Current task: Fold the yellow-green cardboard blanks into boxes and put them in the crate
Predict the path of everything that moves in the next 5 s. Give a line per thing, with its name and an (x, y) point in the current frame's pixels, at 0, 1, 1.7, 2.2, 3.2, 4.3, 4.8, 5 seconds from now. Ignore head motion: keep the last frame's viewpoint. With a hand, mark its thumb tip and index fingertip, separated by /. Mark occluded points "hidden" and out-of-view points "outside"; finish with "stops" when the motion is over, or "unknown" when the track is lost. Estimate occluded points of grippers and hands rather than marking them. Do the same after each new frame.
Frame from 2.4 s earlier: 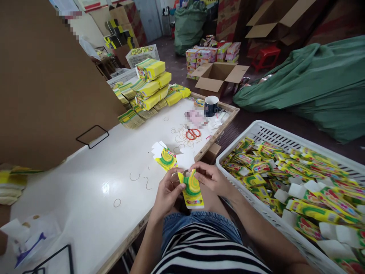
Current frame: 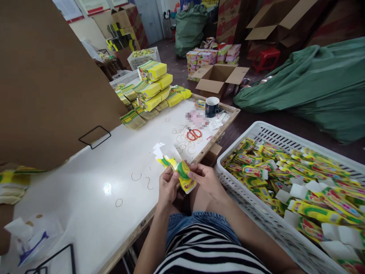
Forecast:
yellow-green cardboard box blank: (184, 174) (197, 190) (194, 183) (199, 184) hidden hidden hidden hidden
small stack of yellow-green cardboard blanks: (165, 160) (165, 160) (165, 160) (165, 160) (172, 160) (175, 166) (175, 165) (176, 162)
left hand: (179, 173)/(182, 166) (193, 185)/(184, 166) (194, 181)/(189, 167) (197, 181)/(191, 168) (179, 173)/(179, 165) (164, 166)/(177, 160) (164, 161)/(179, 159) (169, 161)/(171, 168)
right hand: (186, 174)/(185, 172) (197, 171)/(195, 172) (195, 177)/(192, 167) (200, 170)/(195, 167) (183, 160)/(184, 159) (184, 167)/(184, 170) (185, 168)/(185, 170) (185, 164)/(184, 166)

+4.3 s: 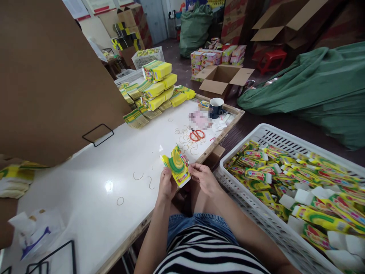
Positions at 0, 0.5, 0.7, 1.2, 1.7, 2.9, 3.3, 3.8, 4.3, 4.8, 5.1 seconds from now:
small stack of yellow-green cardboard blanks: (178, 166) (178, 166) (179, 162) (177, 165) (174, 163) (173, 159) stops
yellow-green cardboard box blank: hidden hidden hidden (183, 162) (190, 166) (197, 190) (199, 185) (199, 180) (203, 182) hidden hidden
left hand: (167, 166)/(180, 160) (167, 161)/(182, 160) (172, 161)/(174, 168) (170, 161)/(171, 171) (168, 161)/(165, 159) (193, 186)/(188, 173) (196, 183)/(192, 168) (199, 180)/(195, 165) (202, 179)/(198, 166) (174, 172)/(171, 162) (174, 173)/(171, 161)
right hand: (187, 167)/(187, 170) (188, 168)/(188, 171) (188, 165)/(186, 166) (182, 161)/(185, 157) (193, 158)/(194, 157) (199, 176)/(195, 175) (205, 170)/(197, 166) (201, 174)/(197, 164) (206, 171)/(201, 166) (185, 163)/(186, 159) (181, 163)/(177, 157)

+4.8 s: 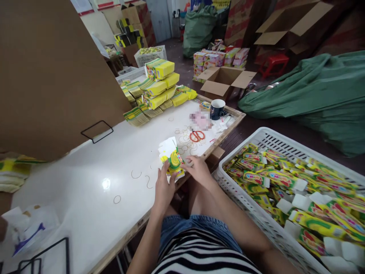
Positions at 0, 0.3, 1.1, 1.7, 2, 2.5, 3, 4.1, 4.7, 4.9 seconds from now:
yellow-green cardboard box blank: (176, 161) (174, 162) (188, 177) (200, 192) (200, 187) (199, 183) (206, 180) hidden hidden hidden
left hand: (174, 173)/(170, 162) (174, 173)/(171, 161) (182, 172)/(185, 168) (195, 188)/(190, 172) (197, 184)/(192, 166) (200, 183)/(196, 167) (199, 177)/(194, 164) (176, 171)/(171, 160) (171, 167)/(166, 158) (170, 167)/(167, 158)
right hand: (185, 164)/(186, 160) (180, 164)/(177, 157) (190, 177)/(190, 178) (201, 176)/(196, 176) (206, 167)/(200, 162) (201, 177)/(198, 167) (213, 169)/(209, 165) (181, 161)/(181, 160) (183, 160)/(182, 160) (184, 159)/(183, 160)

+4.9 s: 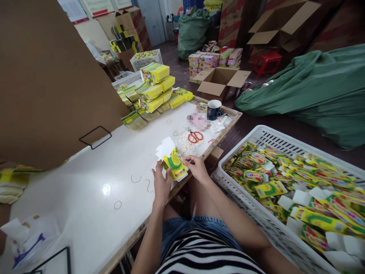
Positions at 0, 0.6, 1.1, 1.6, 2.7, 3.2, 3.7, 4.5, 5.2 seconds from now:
yellow-green cardboard box blank: (176, 164) (174, 162) (183, 166) (184, 174) (199, 197) (199, 187) (200, 185) hidden hidden
yellow-green cardboard box blank: hidden hidden hidden hidden hidden hidden hidden (172, 164) (187, 185)
left hand: (169, 169)/(165, 160) (166, 163)/(170, 170) (170, 165)/(169, 161) (178, 167)/(179, 165) (193, 190)/(187, 181) (196, 184)/(192, 172) (199, 183)/(195, 170) (167, 180)/(169, 170) (178, 183)/(187, 175)
right hand: (183, 161)/(182, 162) (181, 161)/(180, 164) (189, 162)/(188, 160) (187, 173)/(188, 175) (200, 180)/(193, 181) (207, 168)/(203, 161) (201, 179)/(197, 167) (216, 167)/(215, 163) (194, 181)/(195, 179)

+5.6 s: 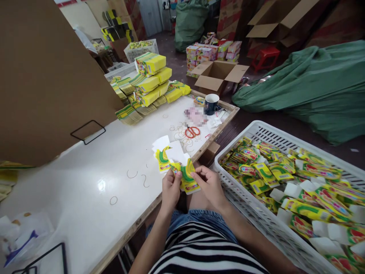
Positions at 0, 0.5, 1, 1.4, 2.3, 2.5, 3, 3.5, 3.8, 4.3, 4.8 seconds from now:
yellow-green cardboard box blank: (188, 176) (194, 183) (194, 186) (194, 187) (192, 180) (196, 183) hidden hidden hidden hidden hidden
yellow-green cardboard box blank: hidden hidden hidden hidden hidden hidden (169, 158) (175, 162) (180, 173) (183, 172) (190, 190)
left hand: (182, 171)/(180, 167) (189, 182)/(181, 161) (192, 189)/(187, 169) (191, 185)/(183, 167) (192, 180)/(187, 167) (193, 179)/(188, 168) (166, 174)/(169, 166) (169, 183)/(177, 178) (168, 178)/(172, 168) (179, 173)/(172, 165) (188, 188)/(182, 174)
right hand: (191, 173)/(192, 177) (195, 174)/(189, 162) (198, 173)/(194, 171) (198, 170)/(192, 161) (196, 175)/(192, 165) (200, 171)/(194, 166) (201, 165)/(198, 162) (185, 164)/(185, 163) (189, 171)/(189, 167) (186, 175)/(187, 175) (191, 173)/(190, 178)

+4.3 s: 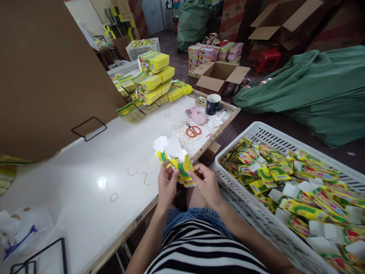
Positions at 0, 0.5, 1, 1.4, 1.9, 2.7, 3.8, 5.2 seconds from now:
yellow-green cardboard box blank: (184, 170) (191, 188) (192, 183) (192, 179) (193, 180) hidden hidden hidden
yellow-green cardboard box blank: hidden hidden hidden hidden hidden (170, 160) (182, 171) (192, 181)
left hand: (181, 171)/(174, 163) (190, 185)/(184, 172) (190, 180)/(187, 166) (193, 178)/(189, 163) (193, 176)/(187, 163) (164, 174)/(172, 167) (181, 172)/(168, 159) (193, 180)/(188, 165)
right hand: (188, 172)/(189, 173) (193, 171)/(191, 176) (198, 171)/(190, 168) (195, 172)/(193, 164) (196, 169)/(191, 164) (193, 162)/(188, 165) (187, 173)/(187, 165) (192, 174)/(189, 164)

